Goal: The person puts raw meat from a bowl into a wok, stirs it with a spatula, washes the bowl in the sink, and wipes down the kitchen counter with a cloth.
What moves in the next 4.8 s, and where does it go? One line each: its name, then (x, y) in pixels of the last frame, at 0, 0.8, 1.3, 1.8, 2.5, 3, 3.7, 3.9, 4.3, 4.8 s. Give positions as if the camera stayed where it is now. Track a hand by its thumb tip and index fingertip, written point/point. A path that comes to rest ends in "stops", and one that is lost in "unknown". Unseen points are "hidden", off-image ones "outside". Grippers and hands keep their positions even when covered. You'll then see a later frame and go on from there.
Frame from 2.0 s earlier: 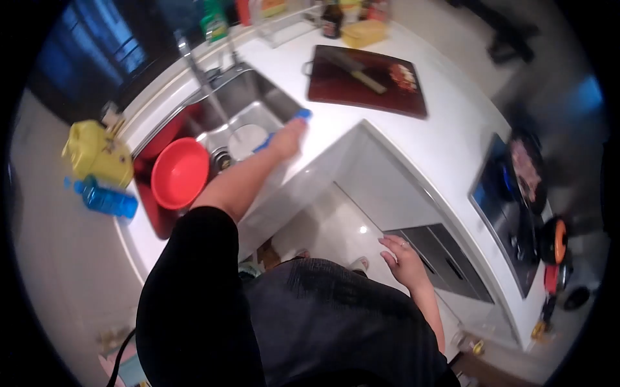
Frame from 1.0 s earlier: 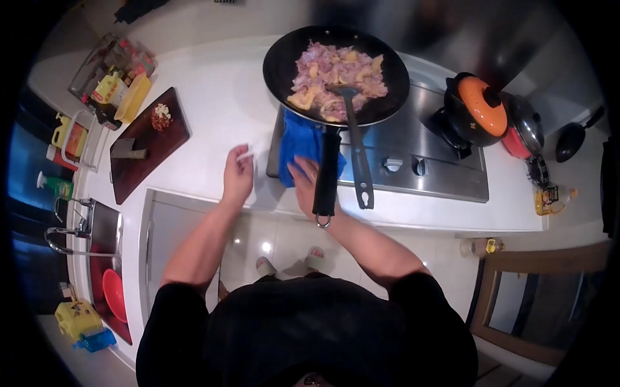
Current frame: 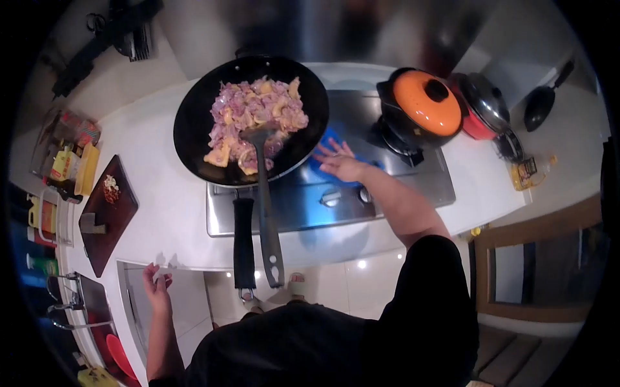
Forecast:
blue cloth: (332, 155) (331, 167) (213, 227) (197, 124) (126, 127) (134, 158) (110, 293) (125, 331) (119, 330) (95, 337)
white bowl: (118, 314) (118, 314) (118, 314) (118, 314) (118, 314) (118, 314) (118, 314) (126, 312) (107, 317) (96, 329)
left hand: (159, 278)/(151, 265) (132, 307)/(123, 296) (113, 339)/(104, 328) (98, 304)/(92, 297) (97, 297)/(94, 294) (95, 308)/(91, 303) (111, 317)/(114, 318) (127, 321)/(132, 320) (110, 326)/(104, 320) (105, 338)/(101, 334)
right hand: (328, 164)/(324, 152) (302, 167)/(325, 153) (188, 231)/(200, 210) (176, 121)/(194, 110) (119, 131)/(122, 125) (141, 163)/(138, 166) (116, 304)/(111, 305) (127, 347)/(125, 349) (122, 334)/(120, 339) (102, 337)/(96, 332)

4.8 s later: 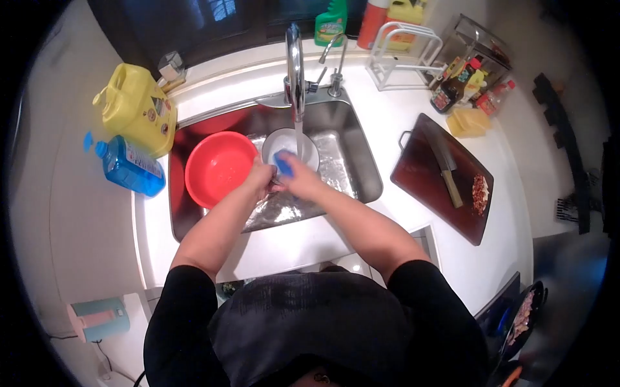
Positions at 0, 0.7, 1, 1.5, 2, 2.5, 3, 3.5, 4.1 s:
blue cloth: (284, 163) (294, 172) (292, 180) (287, 149) (287, 145) (285, 167) (329, 137) (303, 205) (303, 205)
white bowl: (290, 155) (287, 173) (286, 165) (293, 168) (295, 154) (299, 145) (295, 151) (287, 162) (283, 159)
left hand: (276, 171)/(270, 151) (271, 178)/(272, 165) (273, 181)/(268, 162) (274, 180)/(285, 181) (294, 165)/(304, 164) (298, 169)/(304, 169) (292, 173)/(301, 172) (270, 174)/(265, 151) (275, 156)/(288, 155)
right hand: (289, 177)/(287, 157) (305, 187)/(291, 182) (292, 197)/(278, 193) (308, 141)/(298, 136) (273, 165)/(273, 150) (318, 140)/(301, 143) (299, 124)/(299, 127) (313, 160)/(300, 160) (290, 147)/(297, 134)

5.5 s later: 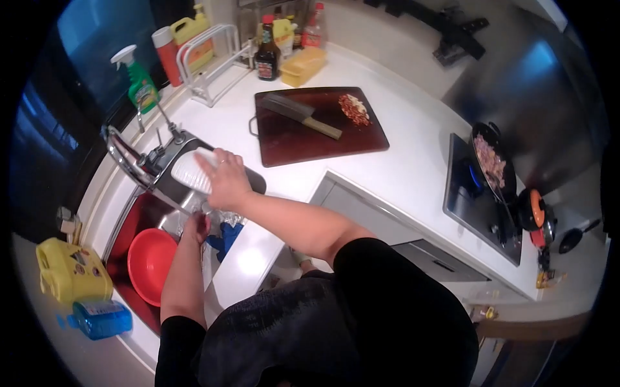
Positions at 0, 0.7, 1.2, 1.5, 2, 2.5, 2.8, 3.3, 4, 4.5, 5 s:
blue cloth: (227, 238) (230, 238) (230, 242) (204, 218) (189, 227) (193, 223) (191, 224) (209, 237) (192, 216) (183, 225) (180, 214)
white bowl: (197, 170) (383, 97) (396, 104) stops
dark-framed sliding window: (54, 185) (54, 185) (54, 185) (54, 185) (54, 185) (54, 185) (54, 185) (54, 185) (35, 162) (42, 158) (54, 101)
left hand: (202, 212)/(203, 213) (220, 230)/(219, 234) (217, 236)/(218, 235) (190, 212)/(190, 213) (182, 217)/(187, 211) (187, 225)/(185, 226) (167, 218)/(174, 212) (197, 222)/(193, 223) (188, 196)/(190, 203) (176, 208)/(181, 213) (185, 214)/(181, 210)
right hand: (211, 190)/(200, 151) (387, 109)/(385, 107) (400, 110)/(399, 112) (233, 190)/(221, 165) (182, 245)/(180, 236) (201, 220)/(194, 217) (173, 223)/(175, 214) (211, 206)/(209, 204) (65, 125)/(66, 126) (62, 95)/(58, 98) (77, 80)/(80, 80)

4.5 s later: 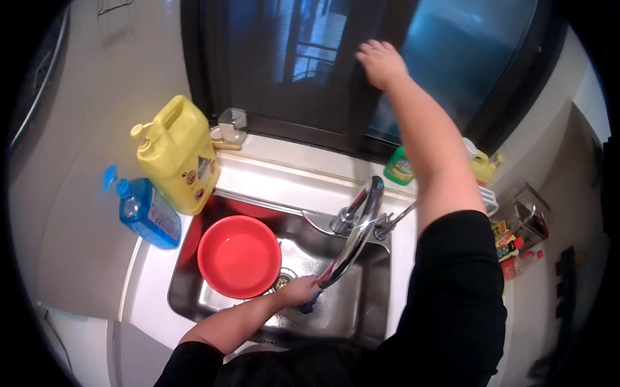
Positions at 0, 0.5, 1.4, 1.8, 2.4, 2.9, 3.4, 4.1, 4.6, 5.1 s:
blue cloth: (310, 301) (321, 298) (299, 306) (304, 302) (329, 301) (322, 321) (333, 336) (340, 370) (148, 296) (158, 281)
dark-framed sliding window: (286, 63) (365, 58) (373, 151) (373, 151) (373, 151) (373, 151) (373, 151) (373, 151) (373, 151) hidden
left hand: (324, 287)/(318, 287) (323, 301)/(324, 292) (299, 273)/(314, 285) (293, 282)/(320, 290) (333, 317)/(324, 312) (318, 308)/(318, 314) (300, 306)/(316, 309) (344, 380)/(352, 365) (155, 296)/(147, 282) (272, 331)/(279, 319)
right hand: (371, 65)/(363, 58) (414, 98)/(411, 98) (292, 307)/(288, 300) (326, 272)/(306, 274) (315, 269)/(313, 275) (346, 308)/(346, 302) (338, 329)/(352, 326) (370, 286)/(372, 274) (368, 240)/(377, 215) (322, 383)/(325, 373)

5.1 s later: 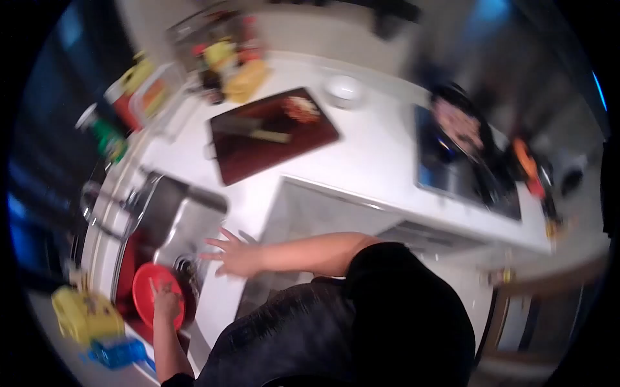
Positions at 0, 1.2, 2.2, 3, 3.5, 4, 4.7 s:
black wok with meat: (460, 121) (475, 129) stops
dark spatula: hidden (529, 135) (514, 148) (520, 139) (503, 132) (507, 152) (515, 129)
left hand: (181, 292)/(174, 283) (492, 195)/(487, 200) (488, 198)/(486, 204) (485, 191)/(481, 197) stops
right hand: (224, 269)/(210, 263) (540, 125)/(536, 125) (537, 136)/(534, 137) (539, 126)/(536, 127) (518, 136)/(515, 135) (533, 145)/(529, 144) (537, 127)/(533, 125)

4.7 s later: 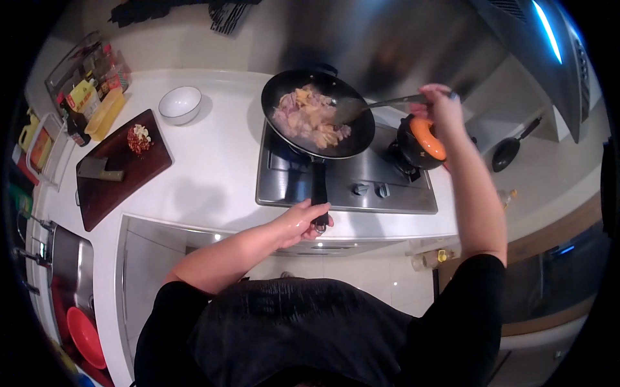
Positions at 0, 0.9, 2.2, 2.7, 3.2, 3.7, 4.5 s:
dark spatula: (385, 103) (358, 116) (340, 131) (338, 139) (362, 142) (361, 152) hidden
left hand: (329, 204)/(326, 215) (327, 205)/(326, 217) (327, 206)/(329, 208) (324, 206)/(326, 207) (323, 204)/(327, 205) (321, 205)/(328, 210) (142, 353)/(127, 347)
right hand: (425, 93)/(420, 91) (402, 126)/(394, 122) (381, 166)/(368, 159) (383, 169)/(374, 164) (415, 178)/(403, 173) (415, 184)/(401, 179) (263, 313)/(252, 306)

